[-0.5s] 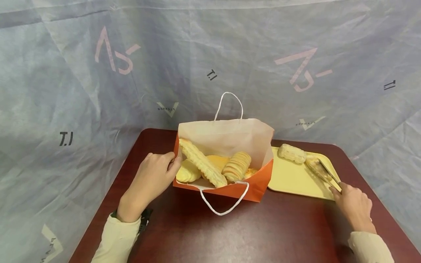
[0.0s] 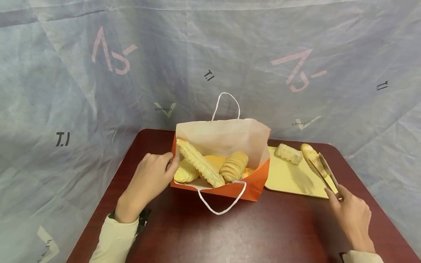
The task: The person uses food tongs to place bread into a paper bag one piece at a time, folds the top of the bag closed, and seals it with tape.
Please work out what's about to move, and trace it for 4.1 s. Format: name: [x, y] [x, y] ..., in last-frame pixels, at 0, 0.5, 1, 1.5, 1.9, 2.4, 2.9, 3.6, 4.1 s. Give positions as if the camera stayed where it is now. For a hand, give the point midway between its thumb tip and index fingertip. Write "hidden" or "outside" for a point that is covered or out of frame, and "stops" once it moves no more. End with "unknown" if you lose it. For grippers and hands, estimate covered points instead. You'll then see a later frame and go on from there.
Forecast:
metal food tongs: [326, 176] [323, 174] [309, 174] [293, 170] [288, 170] [275, 162] [272, 164] [265, 164] [258, 165]
long golden striped bread roll: [314, 160] [306, 147] [283, 140] [266, 139] [263, 140] [250, 133] [247, 136] [241, 138] [232, 144]
right hand: [332, 192] [325, 192] [313, 189] [297, 186] [293, 186] [280, 180] [276, 181] [272, 181] [264, 184]

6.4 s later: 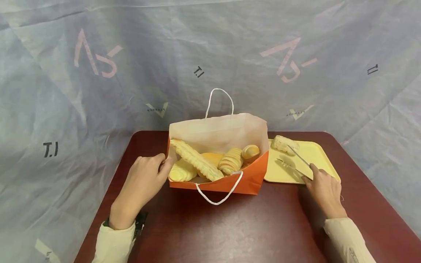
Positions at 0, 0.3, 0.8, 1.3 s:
metal food tongs: [297, 164] [298, 157] [296, 156] hidden

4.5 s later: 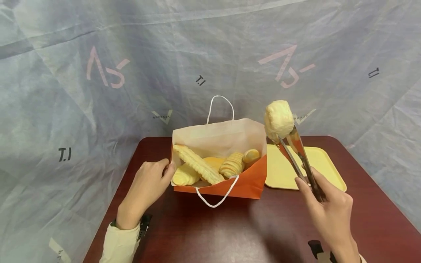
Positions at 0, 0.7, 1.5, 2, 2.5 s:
metal food tongs: [299, 162] [271, 154] [275, 167] [306, 197] hidden
short pale ridged bread: [279, 121] [241, 121] [212, 153] stops
right hand: [302, 177] [277, 169] [283, 183] [311, 210] unknown

